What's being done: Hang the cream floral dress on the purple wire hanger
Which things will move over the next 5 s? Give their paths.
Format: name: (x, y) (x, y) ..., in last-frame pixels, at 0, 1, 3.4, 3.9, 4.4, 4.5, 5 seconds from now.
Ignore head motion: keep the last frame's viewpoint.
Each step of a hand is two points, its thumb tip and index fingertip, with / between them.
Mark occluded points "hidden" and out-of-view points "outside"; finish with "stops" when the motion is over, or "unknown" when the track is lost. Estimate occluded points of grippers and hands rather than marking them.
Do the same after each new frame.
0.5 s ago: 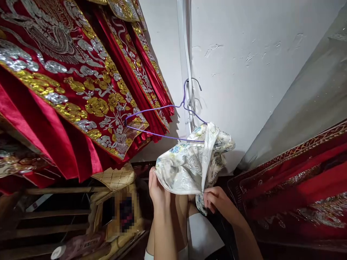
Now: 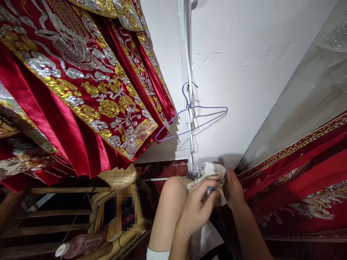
cream floral dress: (210, 179) (197, 169) (205, 141) (165, 204) (194, 153) (197, 146) (188, 155)
purple wire hanger: (191, 118) (191, 118) (181, 100) (158, 148) (208, 115) (208, 109) (192, 119)
left hand: (215, 189)/(220, 188) (162, 169)/(160, 171) (160, 118)/(159, 122) unknown
right hand: (226, 166)/(209, 173) (208, 137)/(204, 123) (244, 102)/(228, 94) (198, 174)/(193, 137) (232, 139)/(234, 116) (233, 131)/(237, 109) (211, 152)/(200, 148)

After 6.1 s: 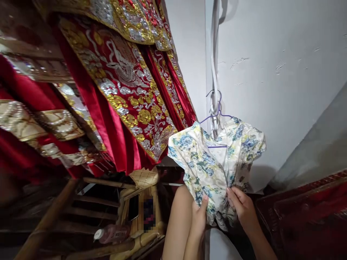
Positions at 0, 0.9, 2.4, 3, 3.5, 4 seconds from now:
cream floral dress: (216, 166) (221, 161) (222, 170) (237, 194) (243, 198) (227, 189)
left hand: (204, 193)/(205, 187) (223, 200)/(222, 206) (181, 179)/(184, 180) (239, 201)/(246, 206) (220, 194)/(215, 208) unknown
right hand: (225, 187)/(231, 202) (225, 150)/(231, 162) (238, 194)/(249, 213) (239, 175)/(224, 180) (239, 169)/(236, 158) (231, 158)/(223, 153)

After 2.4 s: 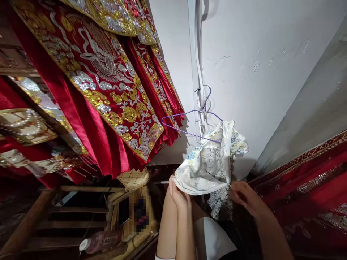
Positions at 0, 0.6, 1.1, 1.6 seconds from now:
cream floral dress: (211, 165) (226, 185) (231, 187) (217, 181)
left hand: (174, 176)/(176, 177) (227, 190)/(234, 194) (210, 187)/(207, 200) unknown
right hand: (226, 184)/(236, 201) (227, 167)/(213, 173) (226, 162)/(223, 152) (219, 152)/(211, 148)

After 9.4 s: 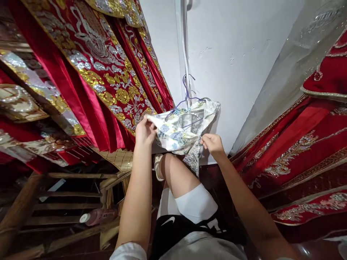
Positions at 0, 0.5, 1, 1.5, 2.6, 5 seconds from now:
cream floral dress: (185, 131) (208, 132) (212, 134) (210, 168) (189, 140) (171, 176)
purple wire hanger: (189, 110) (189, 110) (189, 110) (189, 110) (189, 110) (159, 146)
left hand: (147, 115)/(148, 116) (170, 142)/(169, 144) unknown
right hand: (201, 138)/(201, 144) (208, 155)/(209, 162) (210, 153)/(210, 159) (211, 142)/(201, 153) (200, 117)/(202, 120) (188, 140)/(179, 118)

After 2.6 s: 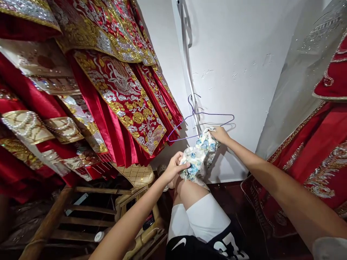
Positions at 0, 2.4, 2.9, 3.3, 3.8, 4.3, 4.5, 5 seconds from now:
cream floral dress: (200, 155) (182, 195) (203, 141) (199, 152) (201, 148) (204, 149) (209, 148) (205, 148)
purple wire hanger: (198, 125) (168, 162) (208, 110) (196, 126) (193, 120) stops
left hand: (189, 165)/(186, 161) (173, 123)/(183, 137) (174, 140)/(185, 143) (190, 160)/(189, 156) (194, 170)/(189, 165) (200, 176)/(192, 169) (211, 176)/(208, 171) (210, 180)/(212, 183)
right hand: (210, 131)/(212, 134) (198, 155)/(187, 133) (227, 122)/(233, 110) (221, 139)/(228, 123) (205, 162)/(207, 168) (211, 171)/(213, 177) (208, 175)/(210, 182) (210, 125)/(210, 129)

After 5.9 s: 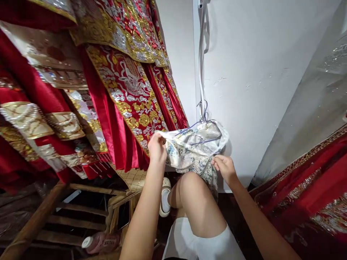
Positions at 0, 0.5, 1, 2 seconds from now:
cream floral dress: (195, 148) (217, 149) (218, 165) (227, 180)
left hand: (162, 133)/(161, 136) (189, 155)/(188, 157) (201, 157)/(204, 163) (201, 182)/(200, 182)
right hand: (212, 158)/(213, 165) (215, 166)/(216, 174) (214, 178)/(218, 188) (235, 161)/(231, 157)

